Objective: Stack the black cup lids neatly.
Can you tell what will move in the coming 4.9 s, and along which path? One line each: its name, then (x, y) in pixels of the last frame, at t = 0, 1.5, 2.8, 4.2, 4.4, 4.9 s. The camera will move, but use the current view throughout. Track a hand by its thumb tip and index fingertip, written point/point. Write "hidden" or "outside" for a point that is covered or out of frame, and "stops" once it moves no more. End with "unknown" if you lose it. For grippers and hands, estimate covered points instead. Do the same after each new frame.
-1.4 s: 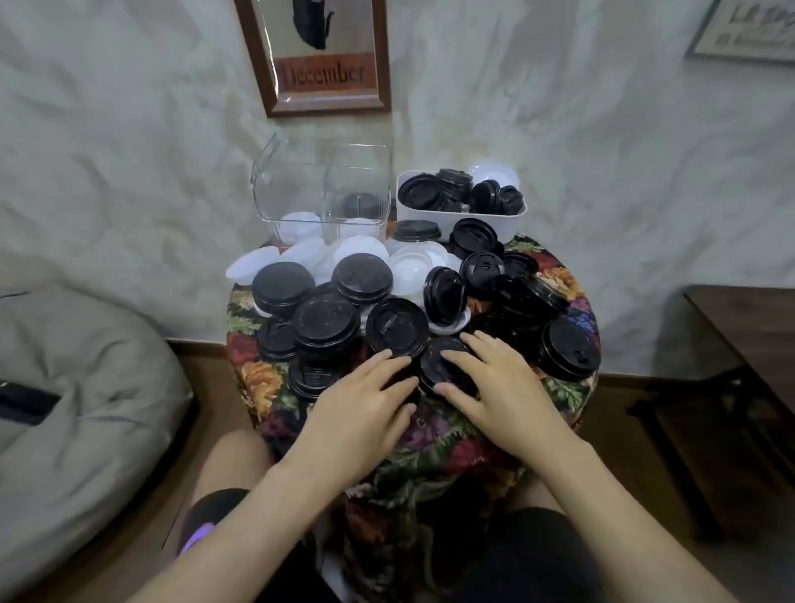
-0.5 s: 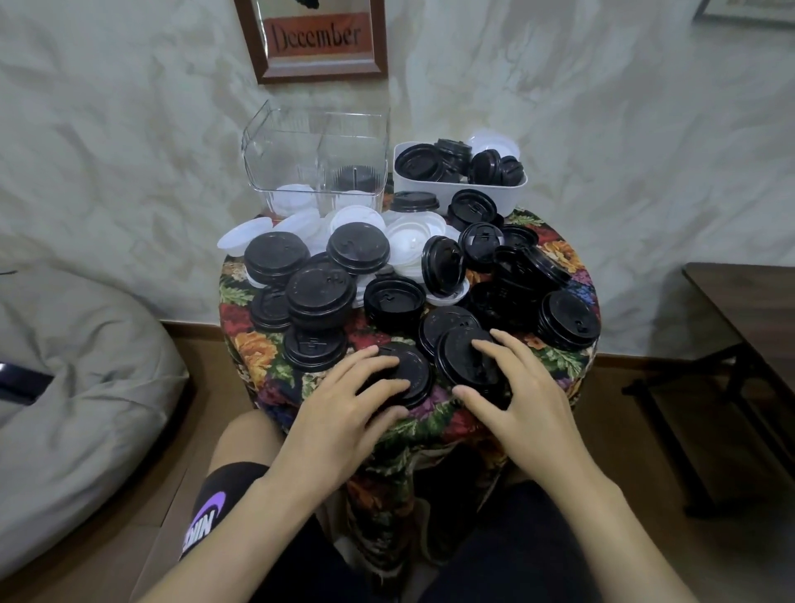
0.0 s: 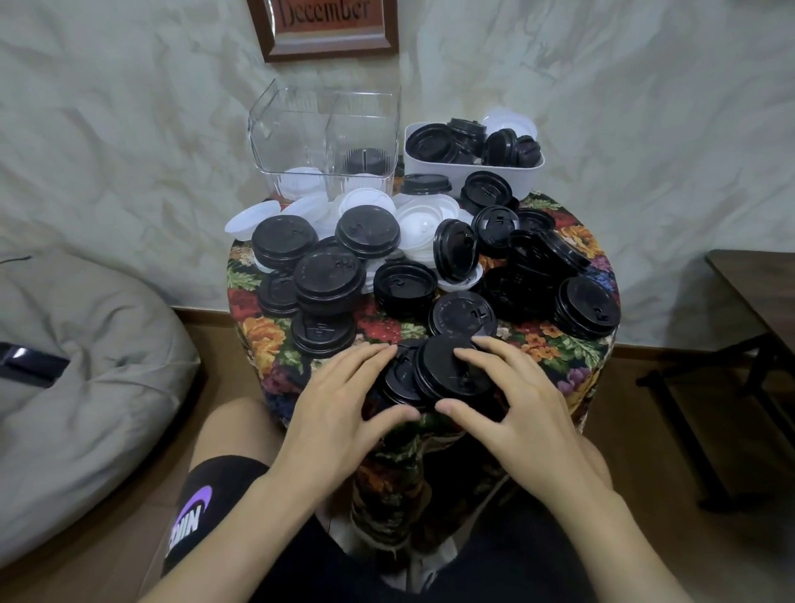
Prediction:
black cup lid: (453, 367) (424, 376) (422, 374) hidden hidden hidden
black cup lid: (462, 316) (462, 316) (449, 327) (432, 365) stops
left hand: (418, 405)/(391, 344) (403, 397)/(392, 352) (424, 397)/(395, 331) stops
right hand: (440, 401)/(452, 347) (414, 413)/(424, 354) (472, 348)/(466, 331) (473, 334)/(479, 317) (460, 336)/(471, 309) (471, 342)/(475, 324)

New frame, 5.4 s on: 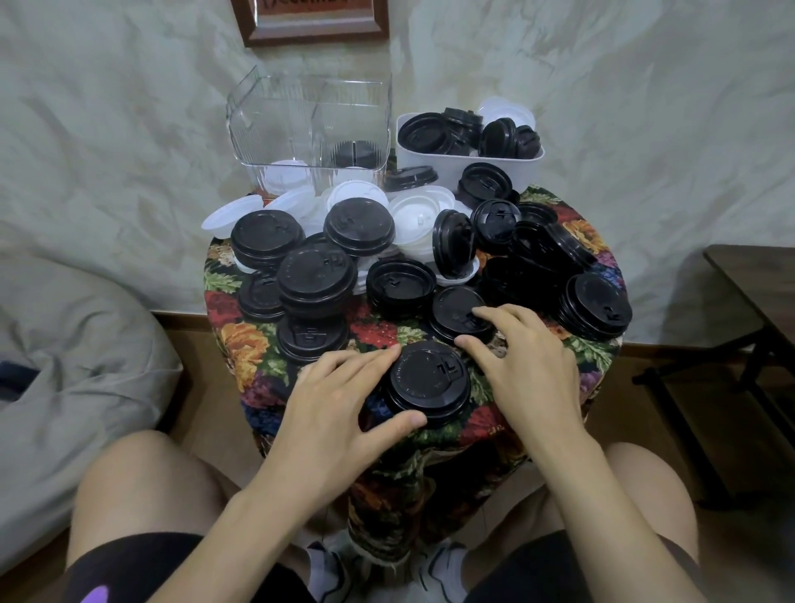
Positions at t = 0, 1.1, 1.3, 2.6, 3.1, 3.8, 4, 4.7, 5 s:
black cup lid: (461, 312) (445, 362) (447, 365) (454, 353) (465, 346) (444, 355) (444, 356) hidden hidden
black cup lid: (598, 303) (598, 303) (598, 303) (598, 303) (598, 303) (552, 309) (558, 307) (457, 351) (461, 362)
left hand: (423, 406)/(395, 340) (430, 401)/(399, 356) (431, 399)/(399, 343) (442, 377)/(417, 327) (466, 374)/(444, 316) (452, 377)/(420, 326) (455, 378)/(424, 325) (460, 406)/(421, 325) (454, 414)/(424, 325)
right hand: (457, 334)/(475, 306) (443, 395)/(450, 343) (441, 394)/(448, 343) (452, 387)/(470, 307) (476, 364)/(484, 300) (549, 328)/(557, 303) (569, 313)/(573, 293) (464, 395)/(460, 348) (463, 407)/(460, 362)

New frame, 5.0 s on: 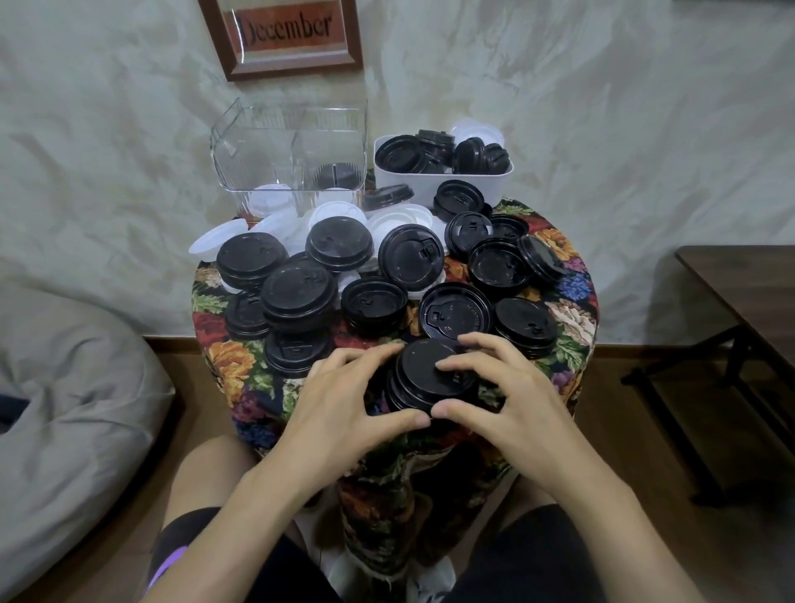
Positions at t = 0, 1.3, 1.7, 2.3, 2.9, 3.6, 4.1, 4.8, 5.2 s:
black cup lid: (455, 313) (455, 313) (455, 313) (455, 313) (455, 313) (455, 313) (457, 309) (468, 323) (433, 361)
left hand: (430, 417)/(401, 335) (422, 405)/(404, 338) (433, 419)/(405, 333) (419, 411)/(406, 330) (421, 394)/(407, 328) (435, 408)/(410, 333) (435, 405)/(409, 331) (433, 410)/(405, 331) (435, 412)/(405, 334)
right hand: (437, 409)/(435, 368) (439, 414)/(441, 334) (442, 405)/(444, 339) (440, 402)/(429, 356) (438, 401)/(437, 335) (470, 348)/(452, 321) (474, 330)/(461, 319) (492, 340)/(496, 332) (457, 351)/(464, 339)

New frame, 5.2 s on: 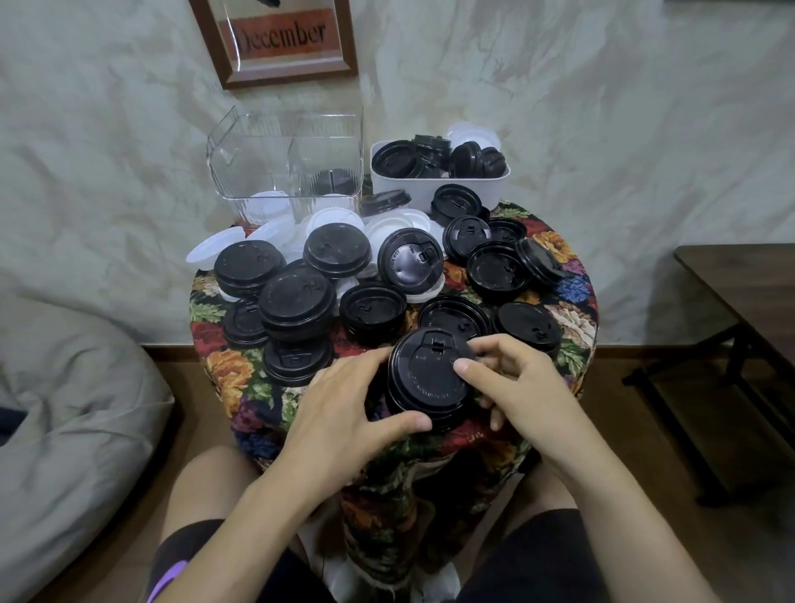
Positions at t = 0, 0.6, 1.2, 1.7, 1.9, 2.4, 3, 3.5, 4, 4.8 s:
black cup lid: (434, 368) (429, 375) (430, 379) (429, 378) (428, 379) (424, 399) (417, 393) (411, 387) (418, 378) (420, 366)
black cup lid: (455, 317) (455, 317) (455, 317) (453, 317) (450, 307) (442, 347) (435, 358) (446, 357) (472, 359) (469, 349)
left hand: (436, 420)/(404, 341) (429, 412)/(407, 332) (431, 416)/(406, 339) (433, 412)/(405, 341) (433, 412)/(404, 342) (435, 416)/(404, 340) (438, 419)/(409, 342) (436, 418)/(408, 343) (436, 414)/(403, 341) (449, 397)/(411, 340)
right hand: (457, 358)/(464, 345) (448, 366)/(446, 345) (469, 348)/(455, 336) (475, 329)/(462, 329) (477, 323)/(475, 322) (484, 340)/(486, 377) (450, 390)/(461, 331) (446, 388)/(463, 324) (454, 382)/(485, 313) (449, 367)/(480, 313)

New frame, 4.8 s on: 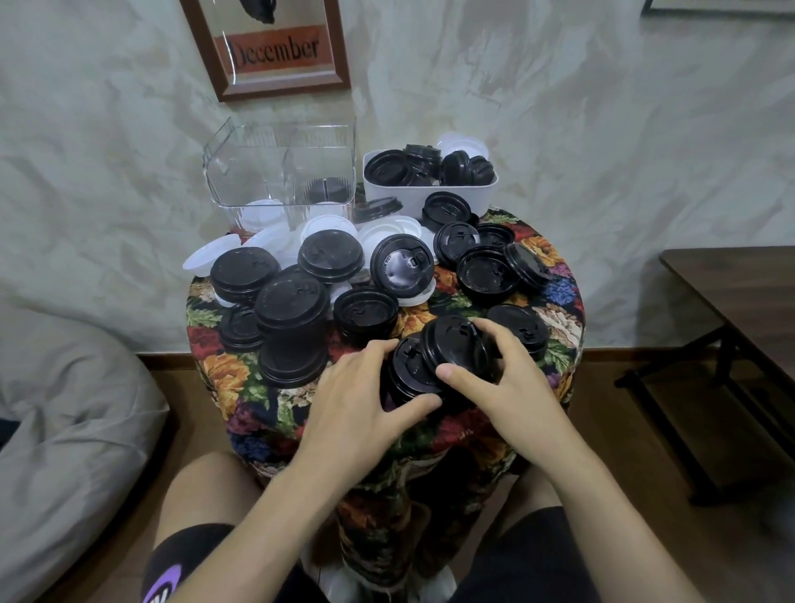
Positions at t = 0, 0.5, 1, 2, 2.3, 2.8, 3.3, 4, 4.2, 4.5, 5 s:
black cup lid: (457, 348) (449, 351) (438, 353) (442, 346) (454, 336) (437, 354) (434, 355) (435, 357) (436, 355) (436, 356) (422, 365)
black cup lid: (519, 327) (519, 327) (519, 327) (519, 327) (519, 327) (519, 327) (519, 327) (519, 327) (519, 327) (511, 329) (456, 319)
left hand: (439, 395)/(402, 341) (434, 396)/(405, 329) (413, 387)/(402, 319) (420, 391)/(404, 317) (427, 395)/(401, 321) (424, 394)/(403, 323) (412, 378)/(401, 324) (417, 375)/(403, 332) (421, 370)/(412, 322) (448, 393)/(420, 327) (436, 402)/(398, 330)
right hand: (438, 366)/(468, 314) (429, 366)/(455, 310) (417, 381)/(441, 315) (429, 365)/(458, 313) (435, 344)/(467, 307) (426, 375)/(447, 319) (419, 381)/(444, 314) (428, 393)/(444, 320) (472, 356)/(471, 321) (503, 341)/(522, 306) (467, 346)/(467, 312)

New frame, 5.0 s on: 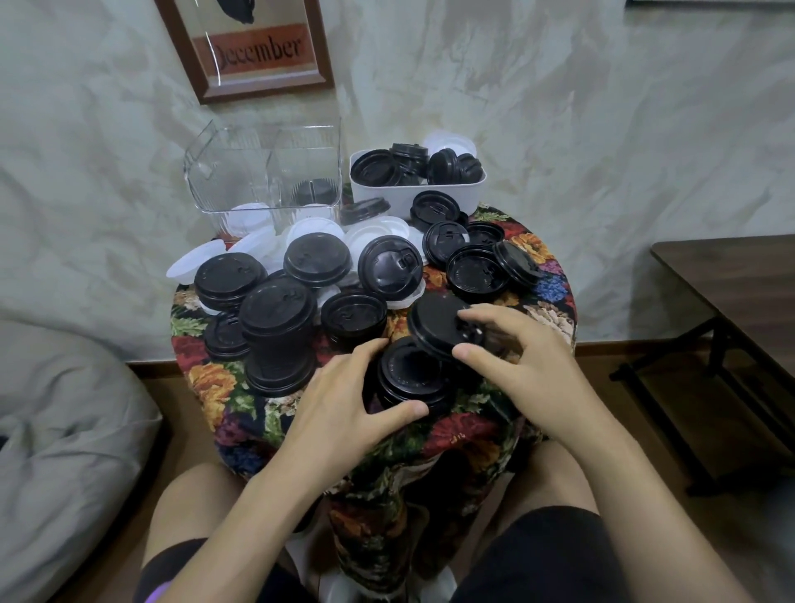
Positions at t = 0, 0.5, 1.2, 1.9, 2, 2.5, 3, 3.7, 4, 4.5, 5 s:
black cup lid: (443, 322) (417, 360) (415, 365) (423, 363) (423, 363) hidden hidden hidden hidden hidden hidden
black cup lid: hidden (472, 328) (472, 328) (476, 334) (476, 332) (431, 346) (424, 360) (423, 358) (423, 358) (432, 353) (439, 346)
left hand: (426, 406)/(386, 334) (419, 410)/(394, 324) (410, 395)/(394, 333) (424, 401)/(396, 330) (425, 400)/(396, 330) (426, 404)/(397, 329) (417, 402)/(394, 329) (402, 384)/(394, 323) (405, 386)/(395, 326) (420, 376)/(411, 321) (435, 380)/(408, 324)
right hand: (456, 349)/(456, 313) (421, 389)/(421, 347) (423, 398)/(433, 329) (475, 347)/(481, 314) (464, 358)/(475, 317) (427, 377)/(430, 330) (417, 392)/(416, 345) (423, 396)/(417, 337) (421, 394)/(428, 326) (433, 385)/(447, 319) (485, 304)/(481, 274)

